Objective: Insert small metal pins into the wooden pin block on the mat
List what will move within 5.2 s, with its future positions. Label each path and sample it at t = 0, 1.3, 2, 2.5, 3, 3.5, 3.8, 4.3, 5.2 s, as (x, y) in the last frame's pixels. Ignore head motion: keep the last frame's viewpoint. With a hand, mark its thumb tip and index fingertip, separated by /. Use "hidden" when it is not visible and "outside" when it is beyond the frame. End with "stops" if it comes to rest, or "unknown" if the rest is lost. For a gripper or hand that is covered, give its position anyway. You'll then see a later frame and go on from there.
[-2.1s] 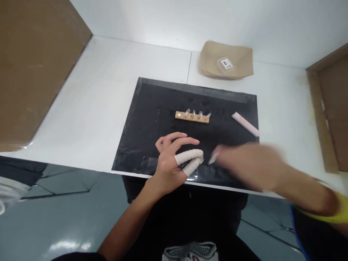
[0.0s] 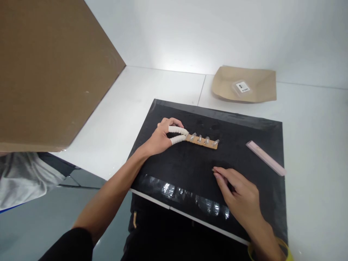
small clear nail-tip pin: (188, 134) (169, 139) (189, 136) (188, 134) stops
left hand: (185, 137)/(187, 135) (166, 140)/(168, 139) (186, 138)/(188, 138) (186, 137)/(188, 136) (185, 141)/(187, 133) (187, 143)/(191, 127) (190, 145)/(194, 132) (189, 145)/(191, 134) (193, 140)/(192, 137)

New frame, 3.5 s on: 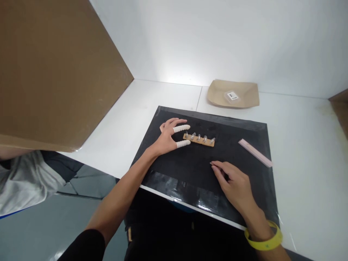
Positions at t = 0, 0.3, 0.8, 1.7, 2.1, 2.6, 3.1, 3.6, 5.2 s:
small clear nail-tip pin: (193, 136) (193, 136) (193, 136) (194, 136) (195, 136) (183, 151) (183, 154) stops
small pink tool: (212, 165) (213, 164) (213, 164) (212, 165) (212, 164) (212, 164) (212, 163) (221, 163) (212, 164)
left hand: (188, 142)/(191, 128) (190, 144)/(193, 132) (190, 144)/(191, 134) (192, 139)/(192, 137) (192, 136)/(191, 139) (182, 153)/(182, 153) (182, 158)/(182, 157) (181, 157)/(184, 156) (181, 154)/(182, 153)
right hand: (214, 167)/(210, 164) (215, 167)/(211, 164) (214, 167)/(211, 163) (214, 167)/(211, 164) (214, 167)/(211, 164) (214, 167)/(211, 164) (215, 167)/(211, 164) (222, 164)/(218, 163) (213, 167)/(211, 163)

